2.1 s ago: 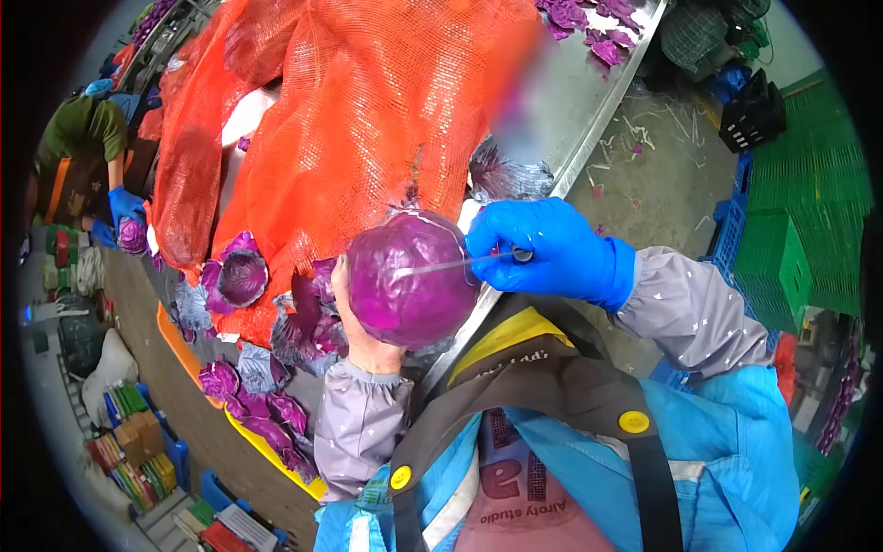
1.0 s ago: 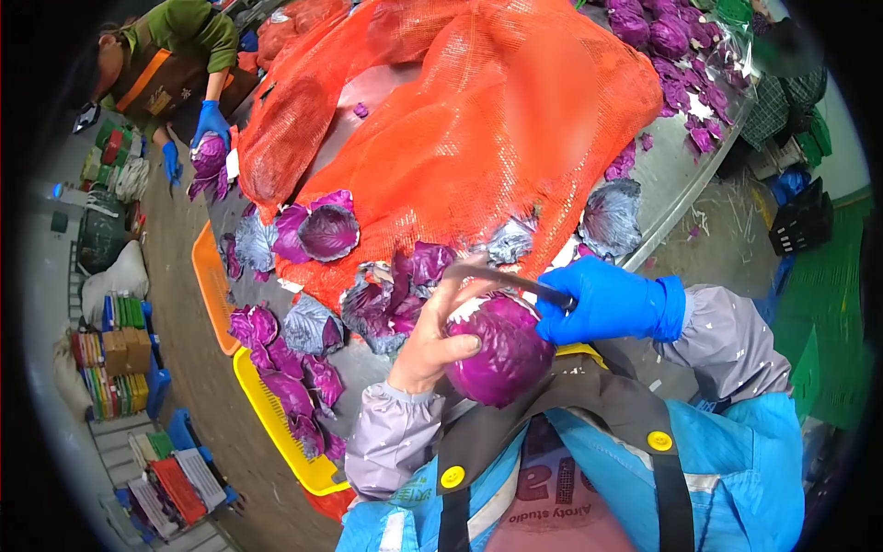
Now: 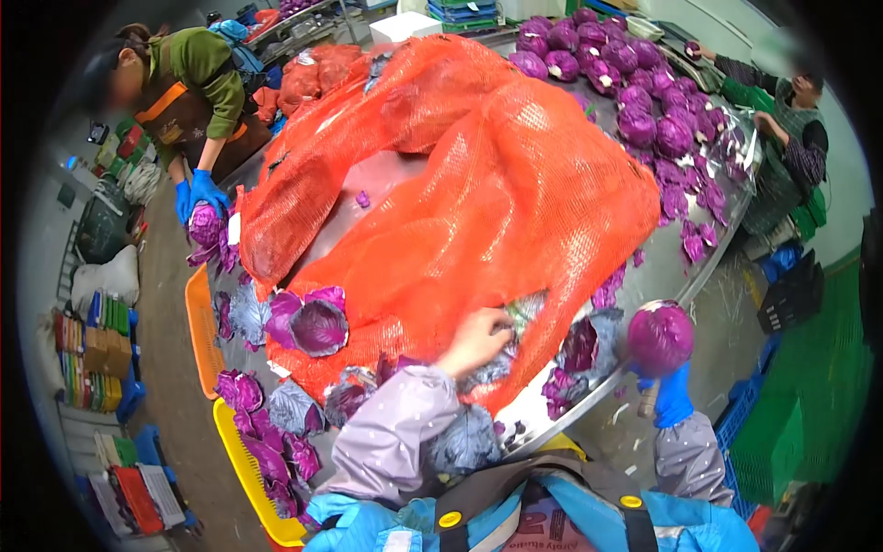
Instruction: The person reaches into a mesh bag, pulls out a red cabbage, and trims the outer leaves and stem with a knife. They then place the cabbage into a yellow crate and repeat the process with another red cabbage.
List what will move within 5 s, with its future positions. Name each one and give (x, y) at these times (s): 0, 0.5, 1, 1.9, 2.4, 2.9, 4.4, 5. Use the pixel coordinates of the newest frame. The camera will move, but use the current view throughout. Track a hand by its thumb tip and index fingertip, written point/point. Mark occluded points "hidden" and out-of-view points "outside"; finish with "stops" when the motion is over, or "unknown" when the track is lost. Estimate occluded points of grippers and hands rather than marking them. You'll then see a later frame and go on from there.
curved knife: (648, 392) (680, 291) (652, 284) (653, 251) (639, 269) (560, 312) (515, 370) (435, 377)
trimmed red cabbage: (660, 337) (658, 154) (658, 154) (658, 154) (658, 154) (658, 154) hidden hidden
red cabbage: hidden hidden hidden hidden hidden (475, 372) (438, 417) (340, 472)
orange mesh bag: (490, 235) (515, 219) (520, 212) (516, 223) (515, 226) (479, 234) stops
left hand: (507, 333)/(509, 321) (500, 219)/(493, 214) (522, 249)/(514, 239) (535, 280)/(526, 260) (563, 257)/(553, 243) (443, 394)/(430, 371) (488, 435)/(451, 409) (362, 476)/(301, 462)
right hand: (655, 348)/(652, 324) (682, 281)/(664, 279) (646, 278)/(629, 282) (640, 258)/(629, 257) (624, 282)/(611, 279) (550, 336)/(539, 322) (501, 379)/(504, 366) (373, 458)/(377, 442)

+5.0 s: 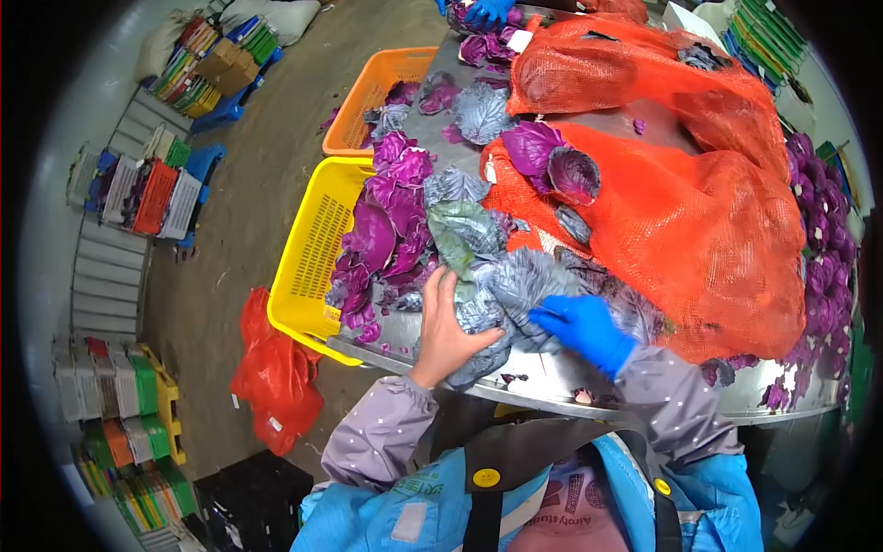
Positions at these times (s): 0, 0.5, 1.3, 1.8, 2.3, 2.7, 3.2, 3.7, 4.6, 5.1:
curved knife: (633, 303) (592, 252) (512, 276) (514, 263) (513, 269) (532, 274) (497, 249) (498, 240) (454, 328) (514, 249)
red cabbage: (483, 310) (477, 308) (465, 290) (474, 282) (471, 292) (476, 283) (461, 290) (456, 300) (400, 257) (438, 259)
large grey cabbage leaf: (531, 283) (517, 317) (486, 308) (507, 316) (480, 344) (486, 336) (496, 358) (496, 358) (460, 360) (490, 261)
left hand: (497, 331)/(452, 271) (476, 323)/(444, 263) (459, 317)/(431, 266) (486, 303)/(449, 258) (473, 303)/(436, 261) (475, 286)/(451, 246) (458, 296)/(425, 260) (493, 322)/(481, 296) (423, 292)/(384, 231) (433, 273)/(400, 240)
right hand: (534, 323)/(542, 312) (578, 289)/(584, 260) (523, 307)/(524, 296) (520, 290)/(517, 279) (512, 304)/(516, 290) (532, 299)/(534, 295) (516, 265)/(516, 253) (505, 255)/(511, 253) (460, 325)/(467, 328) (519, 245)/(518, 230)

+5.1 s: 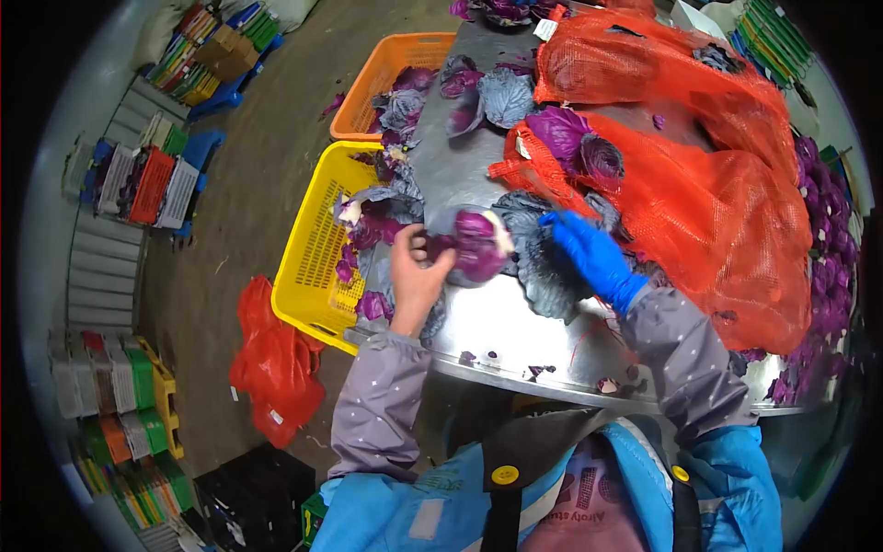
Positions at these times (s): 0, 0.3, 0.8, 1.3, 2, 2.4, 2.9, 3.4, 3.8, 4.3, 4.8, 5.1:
curved knife: (549, 237) (533, 232) (558, 261) (546, 271) (548, 276) (583, 271) (552, 280) (542, 256) (559, 245) (594, 261) (513, 284) (572, 241)
red cabbage: (469, 246) (486, 240) (524, 298) (526, 289) (487, 297) (503, 308) (523, 296) (526, 289) (523, 314) (516, 329) (520, 327) (515, 335)
left hand: (465, 260)/(428, 225) (493, 253)/(453, 218) (537, 332)/(503, 260) (547, 310)/(509, 250) (506, 316)/(450, 277) (517, 345)/(481, 278) (541, 321)/(506, 271) (549, 309)/(515, 263) (532, 346)/(499, 295) (526, 353)/(496, 305) (528, 353)/(502, 288) (521, 360)/(493, 309)
right hand: (556, 233)/(552, 218) (525, 239)/(521, 227) (550, 292)/(545, 255) (563, 291)/(548, 249) (546, 303)/(546, 289) (574, 295)/(583, 259) (567, 307)/(558, 273) (550, 281)/(544, 249) (557, 260)/(561, 255) (576, 276)/(582, 255) (513, 296)/(517, 279) (559, 264)/(565, 259)

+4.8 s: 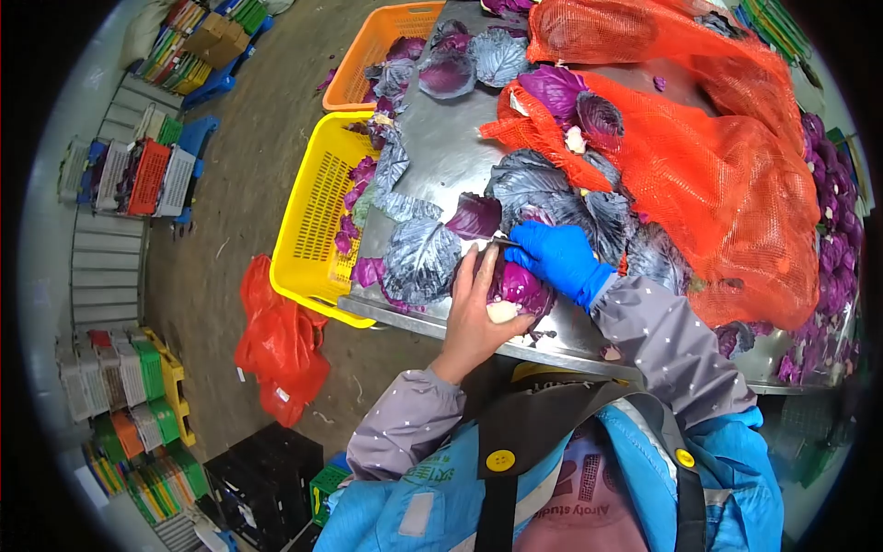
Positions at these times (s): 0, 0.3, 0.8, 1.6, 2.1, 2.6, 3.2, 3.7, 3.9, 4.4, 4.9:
curved knife: (508, 244) (571, 200) (535, 253) (533, 250) (556, 224) (498, 235) (580, 168) (578, 227) (591, 215) (554, 223) (531, 251)
red cabbage: (516, 288) (511, 297) (497, 286) (519, 294) (474, 277) (459, 279) (467, 279) (488, 288) (467, 285) (484, 279) (490, 273)
left hand: (526, 317)/(495, 247) (519, 324)/(487, 270) (511, 331)/(457, 264) (537, 332)/(528, 269) (489, 306)/(438, 260) (476, 298)/(442, 242) (419, 278)/(441, 255) (441, 284)/(475, 264) (495, 335)/(451, 265) (414, 272)/(474, 257) (429, 259)/(489, 252)
right hand: (509, 256)/(513, 239) (557, 224)/(564, 220) (517, 288)/(533, 263) (543, 276)/(558, 271) (543, 257)/(557, 232) (493, 269)/(489, 242) (561, 205)/(562, 197) (570, 265)/(569, 250) (570, 267)/(564, 218) (535, 263)/(528, 246) (533, 296)/(544, 237)

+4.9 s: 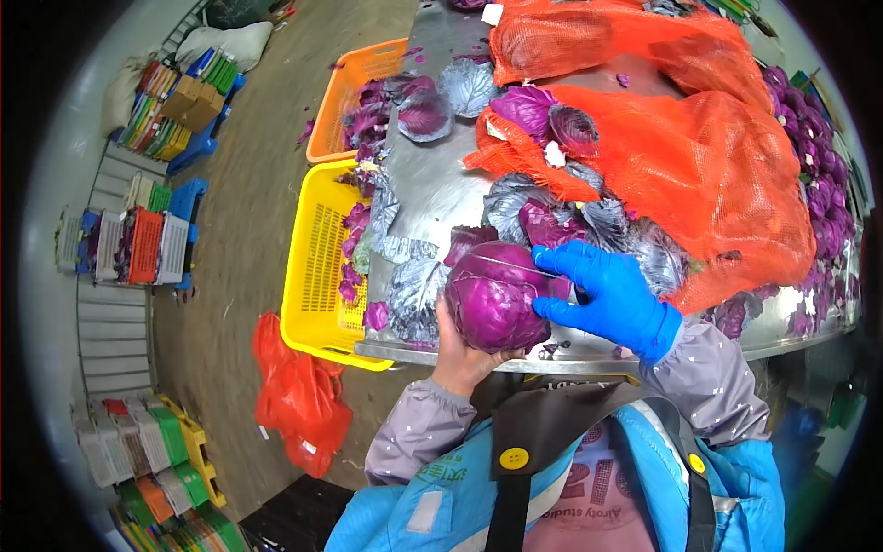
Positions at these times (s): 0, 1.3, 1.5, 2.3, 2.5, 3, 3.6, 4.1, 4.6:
curved knife: (531, 269) (563, 294) (572, 285) (562, 375) (582, 366) (635, 332) (724, 297) (802, 342) (813, 232)
red cabbage: (497, 297) (525, 308) (529, 312) (570, 365) (596, 366) (680, 341) (758, 292) (825, 301) hidden
orange mesh bag: (690, 172) (690, 172) (690, 172) (690, 172) (690, 172) (690, 172) (690, 172) (690, 172) (750, 190)
left hand: (437, 294)/(492, 277) (456, 283)/(506, 277) (457, 283)/(506, 278) (537, 308)/(554, 323) (553, 306)/(568, 324) (616, 289)/(621, 315) (660, 258)/(659, 290) (730, 227)/(733, 183) (779, 137)/(772, 107)
right hand: (541, 310)/(541, 254) (562, 329)/(576, 306) (593, 296)/(598, 283) (597, 367)/(614, 350) (624, 338)/(626, 326) (649, 353)/(652, 319) (733, 306)/(699, 287) (826, 332)/(820, 313) (810, 244)/(808, 239)

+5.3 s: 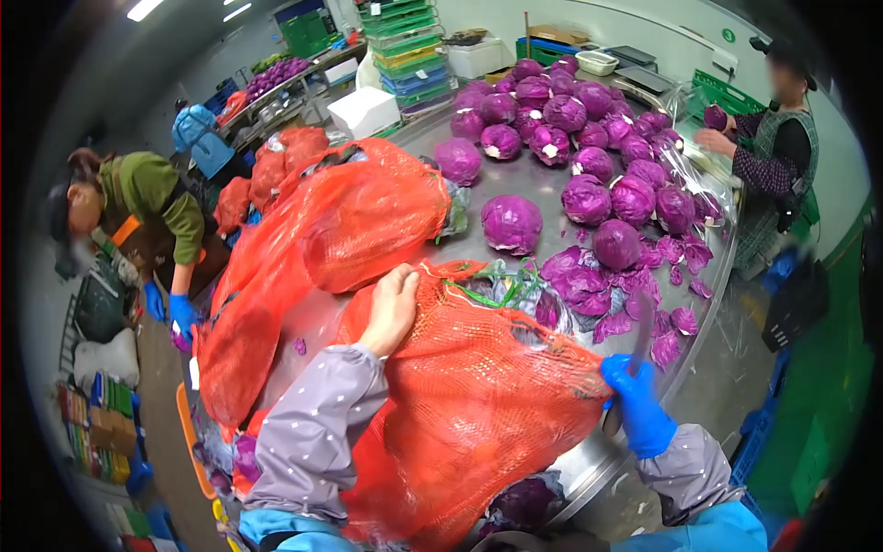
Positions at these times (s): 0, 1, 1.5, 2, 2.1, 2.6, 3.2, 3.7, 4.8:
curved knife: (637, 352) (565, 156) (412, 509) (296, 412) (272, 390) (341, 335) (383, 487) (346, 548) outside
red cabbage with grey outer leaves: hidden hidden hidden (334, 486) (334, 486) (334, 486) (345, 524) outside outside
orange mesh bag: (462, 400) (388, 390) (328, 438) (349, 389) (339, 373) (361, 341) (393, 354) stops
left hand: (416, 274)/(413, 270) (195, 272)/(185, 245) outside/(387, 546) (287, 551)/(275, 538) (310, 534)/(295, 514) (263, 429)/(250, 412) outside/(331, 536) outside outside/(272, 547)
right hand: (607, 365)/(604, 368) (551, 171)/(558, 176) (418, 516)/(415, 498) (297, 440)/(296, 396) (266, 417)/(266, 367) (315, 339)/(323, 324) (359, 497)/(375, 485) outside/(351, 550) outside/(323, 550)

